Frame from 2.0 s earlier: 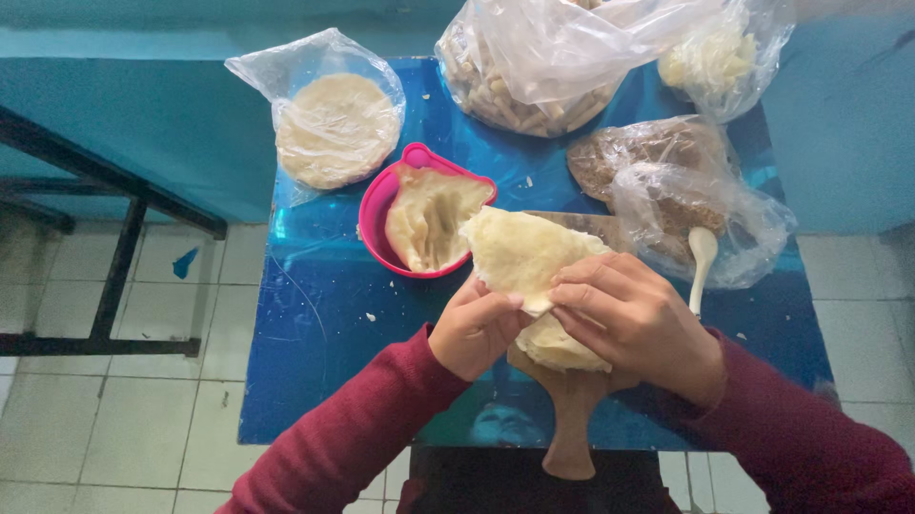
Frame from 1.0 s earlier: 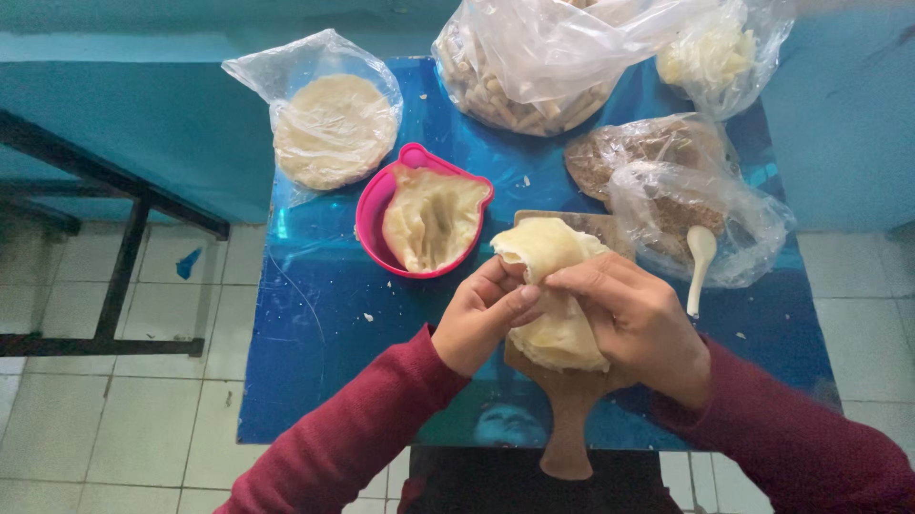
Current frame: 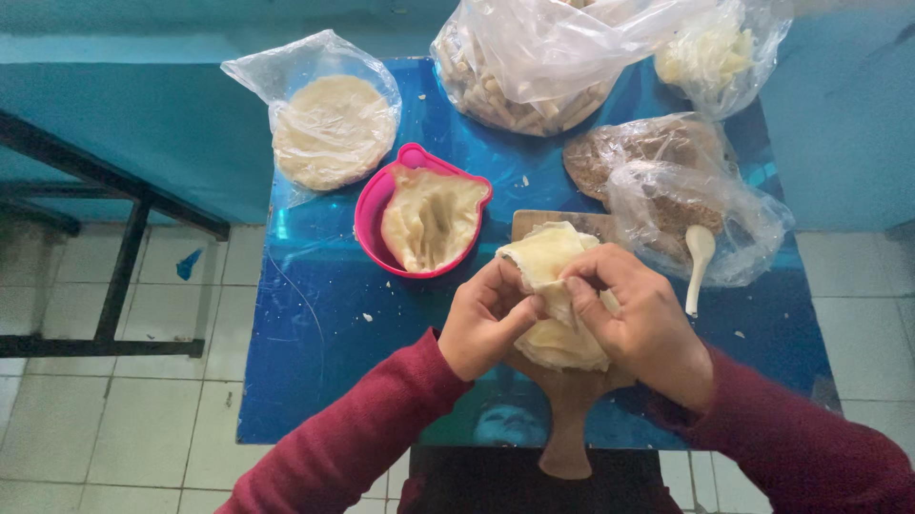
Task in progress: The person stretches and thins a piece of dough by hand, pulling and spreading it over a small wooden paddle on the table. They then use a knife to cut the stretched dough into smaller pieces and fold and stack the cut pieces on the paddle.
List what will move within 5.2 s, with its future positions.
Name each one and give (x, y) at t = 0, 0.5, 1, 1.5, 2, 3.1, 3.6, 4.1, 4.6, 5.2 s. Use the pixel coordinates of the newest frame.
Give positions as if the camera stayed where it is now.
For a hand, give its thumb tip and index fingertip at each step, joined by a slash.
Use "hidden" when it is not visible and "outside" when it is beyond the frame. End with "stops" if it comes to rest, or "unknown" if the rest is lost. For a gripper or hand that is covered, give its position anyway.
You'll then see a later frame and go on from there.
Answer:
thin pale dough sheets: (545, 261) (543, 263) (544, 262) (547, 264) (552, 270) (538, 300) (443, 229) (448, 229) (478, 231) (521, 247)
single thin dough sheet: hidden hidden hidden hidden hidden hidden (696, 223) (567, 289) (569, 292) (562, 318)
left hand: (542, 305)/(534, 289) (538, 301)/(529, 286) (541, 310)/(534, 294) (517, 303)/(520, 283) (544, 330)/(532, 319) (508, 271)/(540, 263) (390, 209)/(435, 177) (397, 212)/(434, 180) (431, 218)/(473, 195) (464, 253)/(536, 225)
right hand: (572, 286)/(570, 278) (566, 282)/(576, 260) (558, 299)/(562, 277) (592, 243)/(566, 241) (562, 283)/(570, 268) (572, 271)/(563, 259) (733, 136)/(702, 147) (566, 325)/(551, 310) (552, 351)/(543, 324) (528, 305)/(532, 292)

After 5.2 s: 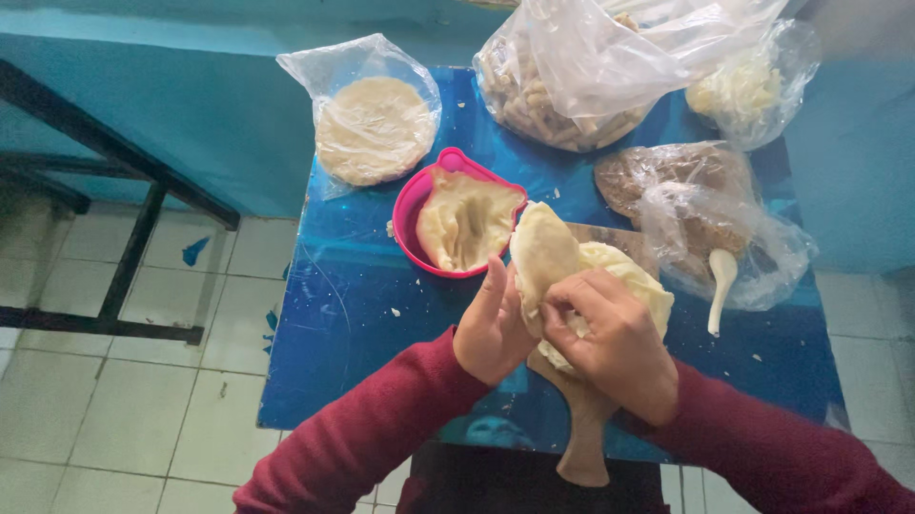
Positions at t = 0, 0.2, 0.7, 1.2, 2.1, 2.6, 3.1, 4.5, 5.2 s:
thin pale dough sheets: (543, 257) (542, 258) (539, 255) (540, 260) (526, 256) (508, 262) (484, 368) (514, 314) (485, 286)
single thin dough sheet: hidden hidden hidden hidden (688, 253) (585, 299) (585, 310) (586, 307) (578, 311)
left hand: (487, 258)/(558, 237) (514, 271)/(561, 241) (528, 311)/(546, 240) (524, 309)/(526, 225) (484, 285)/(521, 214) (457, 249)/(487, 215) (528, 315)/(538, 285) (545, 257)/(534, 252) (521, 229)/(490, 240)
right hand: (546, 314)/(551, 301) (545, 327)/(550, 302) (549, 309)/(543, 306) (583, 250)/(569, 256) (712, 219)/(680, 208) (576, 343)/(566, 314) (585, 272)/(595, 253) (590, 252)/(602, 245) (571, 282)/(573, 261)

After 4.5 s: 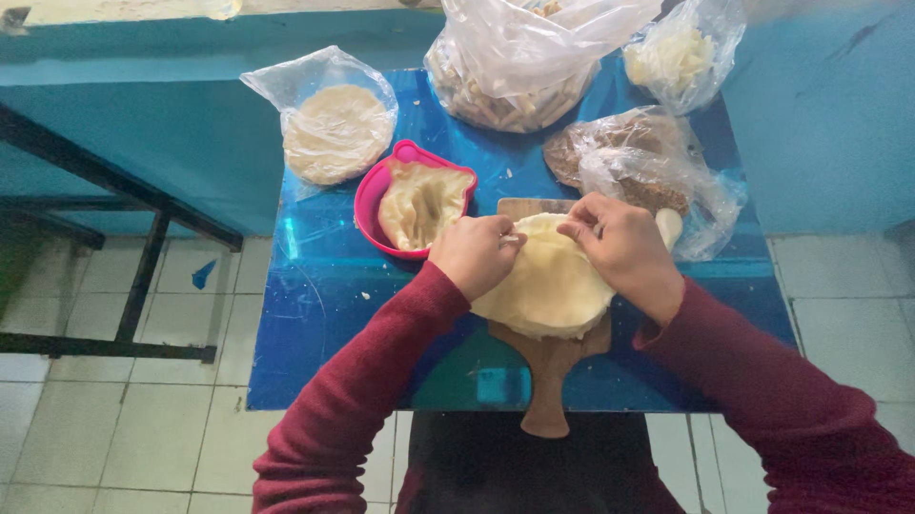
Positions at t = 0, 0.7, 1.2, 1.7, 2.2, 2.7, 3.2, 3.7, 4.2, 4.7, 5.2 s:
thin pale dough sheets: (497, 297) (462, 270) (559, 212) (564, 227) (559, 237) (568, 233) (561, 240) (565, 247) (572, 231) (572, 247) (551, 260)
single thin dough sheet: (552, 277) (532, 271) (540, 276) stops
left hand: (520, 240)/(511, 237) (489, 212)/(464, 227) (543, 259)/(558, 237) (559, 267)/(539, 235) (538, 245)/(535, 214) (564, 272)/(555, 234) (531, 243)/(541, 224) (547, 259)/(539, 245) (552, 259)/(539, 245) (546, 278)/(548, 256) (508, 258)/(527, 235)
right hand: (560, 229)/(573, 222) (543, 258)/(542, 238) (561, 252)/(570, 234) (568, 262)/(554, 254) (608, 231)/(573, 225) (579, 255)/(564, 244) (591, 235)/(578, 228) (579, 254)/(573, 246) (594, 225)/(584, 221) (604, 220)/(576, 216) (589, 226)/(571, 221)

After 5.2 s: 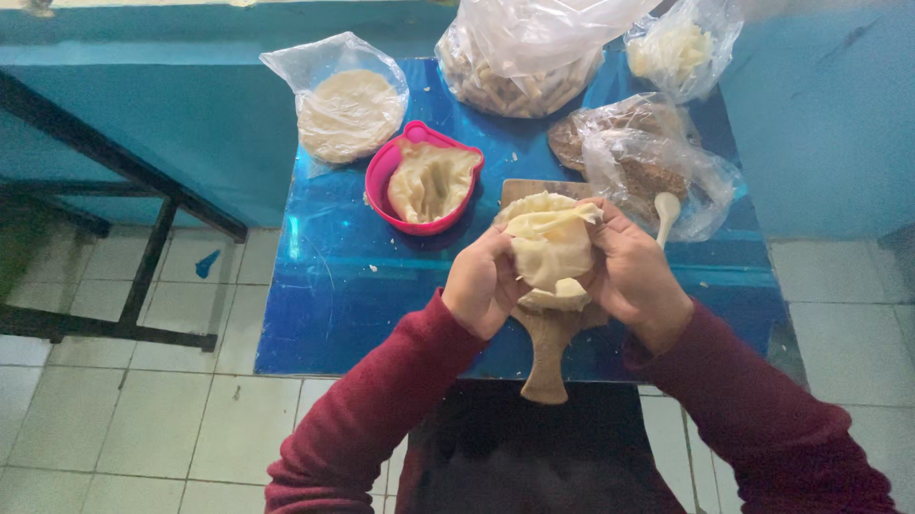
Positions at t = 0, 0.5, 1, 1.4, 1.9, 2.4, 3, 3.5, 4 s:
thin pale dough sheets: (552, 246) (578, 251) (561, 240) (566, 258) (619, 256) (598, 270) (571, 255) (583, 264) (591, 265)
left hand: (510, 243)/(530, 221) (573, 278)/(585, 263) (505, 237)/(534, 224) (519, 236)/(515, 243) (559, 254)/(537, 245) (572, 261)/(564, 255) (510, 239)/(533, 233) (538, 254)/(569, 254) (527, 261)/(550, 259)
right hand: (590, 213)/(572, 207) (610, 194)/(595, 197) (601, 195)/(579, 193) (622, 195)/(604, 206) (639, 191)/(607, 193) (619, 217)/(588, 222) (590, 230)/(583, 230) (590, 245)/(598, 240) (608, 245)/(611, 243)

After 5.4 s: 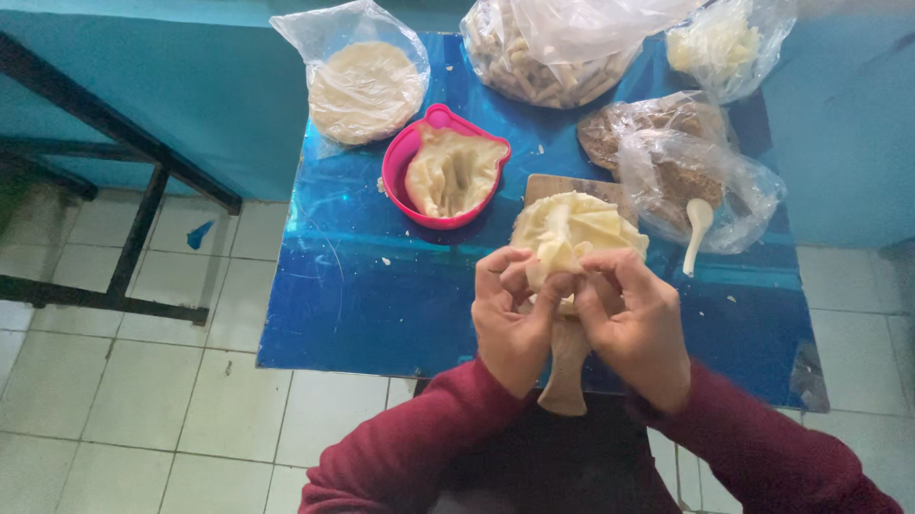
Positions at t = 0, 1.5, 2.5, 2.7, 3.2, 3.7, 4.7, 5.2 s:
thin pale dough sheets: (558, 261) (570, 285) (597, 293) (605, 278) (595, 288) (584, 324) (595, 284) (570, 242)
left hand: (561, 285)/(530, 254) (534, 254)/(549, 250) (592, 312)/(582, 275) (580, 317)/(586, 275) (566, 294)/(560, 284) (524, 259)/(531, 266) (563, 290)/(556, 277) (533, 279)/(547, 270)
right hand: (567, 286)/(590, 256) (570, 287)/(580, 262) (595, 305)/(573, 288) (594, 292)/(578, 269) (581, 303)/(568, 287) (600, 332)/(601, 327) (625, 287)/(618, 269) (634, 280)/(609, 261)

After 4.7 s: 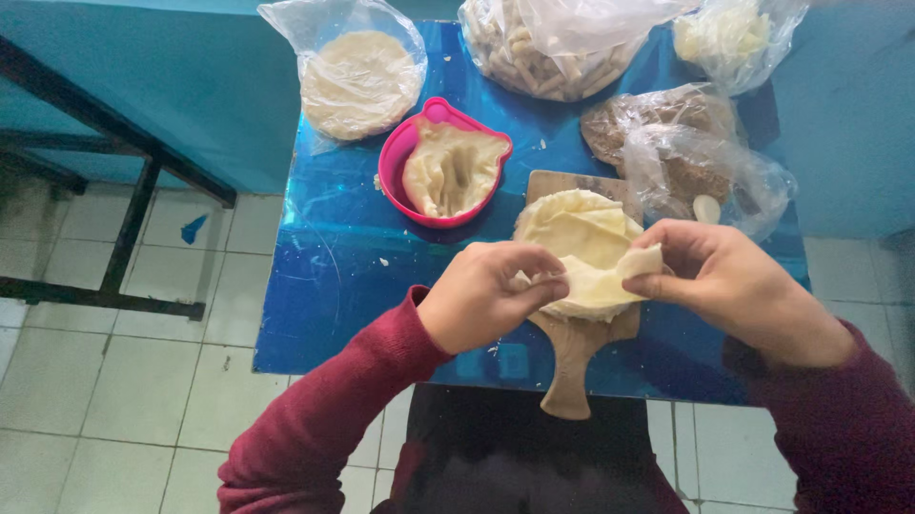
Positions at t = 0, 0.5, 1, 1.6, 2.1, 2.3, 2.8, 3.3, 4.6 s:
thin pale dough sheets: (598, 283) (572, 239) (575, 252) (573, 252) (575, 254) (570, 254) (571, 259) (574, 292) (557, 255)
left hand: (566, 290)/(559, 276) (534, 276)/(548, 267) (551, 323)/(550, 298) (558, 340)/(560, 310) (545, 319)/(548, 309) (546, 292)/(537, 286) (543, 241)/(533, 199) (510, 291)/(507, 272) (540, 297)/(522, 282)
right hand: (628, 285)/(621, 266) (637, 277)/(612, 259) (632, 323)/(622, 282) (613, 230)/(625, 227) (624, 230)/(640, 210) (588, 217)/(591, 199) (578, 222)/(588, 214) (638, 296)/(638, 271) (559, 264)/(557, 209)

